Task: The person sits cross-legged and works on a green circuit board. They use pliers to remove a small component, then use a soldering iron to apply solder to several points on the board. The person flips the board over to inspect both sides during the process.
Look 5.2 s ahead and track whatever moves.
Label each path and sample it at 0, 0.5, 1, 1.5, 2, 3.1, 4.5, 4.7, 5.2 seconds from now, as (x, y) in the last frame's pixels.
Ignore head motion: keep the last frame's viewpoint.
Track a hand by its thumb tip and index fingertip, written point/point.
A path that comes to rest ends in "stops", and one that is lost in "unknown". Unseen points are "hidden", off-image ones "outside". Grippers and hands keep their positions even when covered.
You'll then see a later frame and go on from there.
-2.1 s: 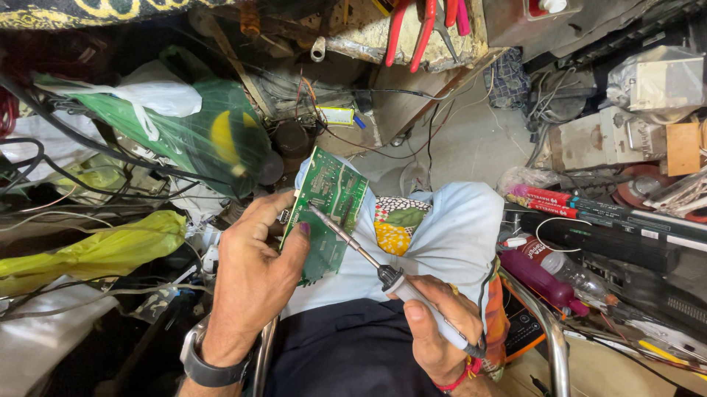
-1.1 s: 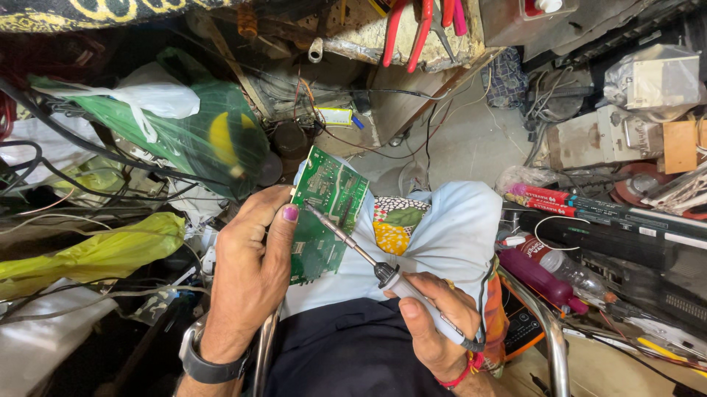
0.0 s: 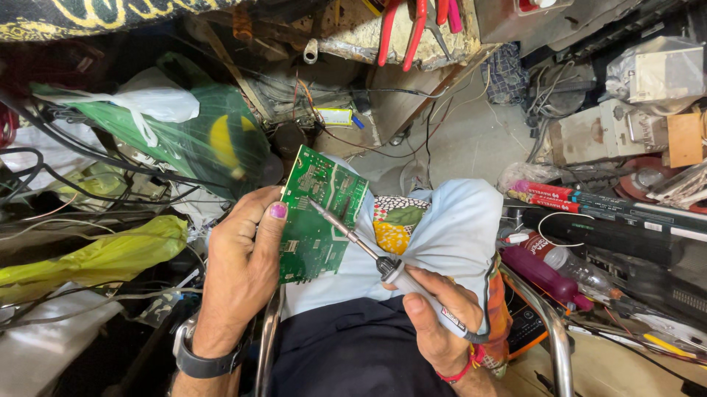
green circuit board: (317, 215) (317, 214) (317, 214) (316, 216) (320, 216) (321, 217) (309, 224) (313, 226) (408, 253)
soldering iron with pale handle: (389, 268) (381, 270) (381, 268) (382, 269) (379, 280) (386, 274) (443, 251) (454, 238) (492, 168)
left hand: (281, 205)/(292, 193) (281, 207)/(292, 194) (282, 205)/(292, 193) (280, 207)/(293, 195) (284, 207)/(297, 194) (286, 206)/(300, 196) (254, 206)/(282, 200) (261, 208)/(289, 201) (401, 292)/(399, 259)
right hand: (411, 296)/(412, 270) (402, 298)/(408, 270) (401, 300)/(409, 269) (398, 302)/(410, 272) (395, 312)/(408, 282) (406, 307)/(415, 277) (471, 294)/(467, 260) (479, 290)/(477, 249) (472, 223)/(502, 183)

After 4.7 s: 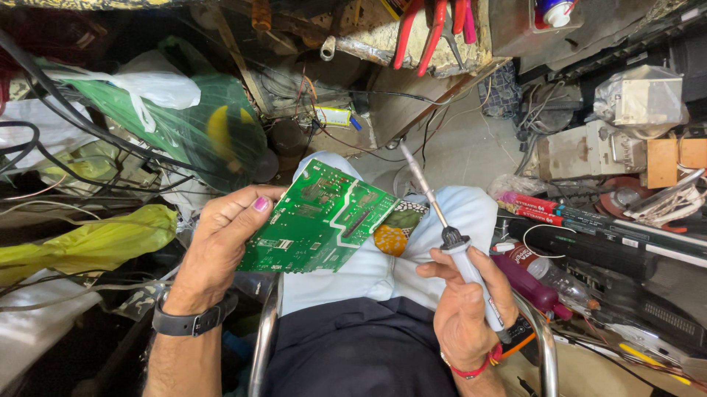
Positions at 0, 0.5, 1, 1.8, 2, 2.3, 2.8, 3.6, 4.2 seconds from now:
green circuit board: (316, 222) (412, 251) (405, 266) (398, 253) (399, 252) (395, 248) (397, 251) (402, 268) (405, 273)
soldering iron with pale handle: (454, 239) (496, 173) (488, 185) (476, 178) (470, 181) (469, 183) (468, 183) (473, 187) (475, 180)
left hand: (266, 202)/(293, 196) (404, 290)/(402, 258) (388, 285)/(391, 258) (355, 237)/(355, 217) (359, 233)/(359, 214) (346, 212)/(357, 210) (343, 215)/(356, 214) (356, 257)/(357, 227) (353, 285)/(364, 274)
right hand: (477, 290)/(475, 251) (475, 225)/(504, 188) (508, 221)/(506, 194) (490, 202)/(490, 181) (484, 202)/(481, 183) (485, 203)/(481, 185) (481, 207)/(482, 187) (466, 216)/(485, 190) (486, 202)/(491, 179)

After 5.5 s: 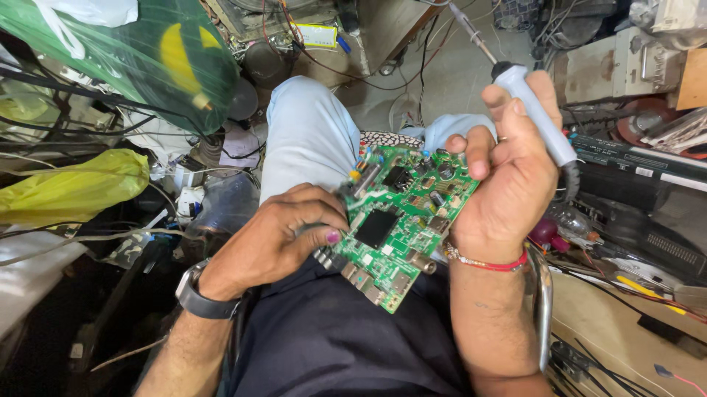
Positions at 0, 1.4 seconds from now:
green circuit board: (395, 218) (337, 202)
soldering iron with pale handle: (504, 72) (450, 120)
left hand: (340, 240)/(346, 229) (302, 198)/(314, 183)
right hand: (521, 103)/(532, 66) (430, 170)/(447, 136)

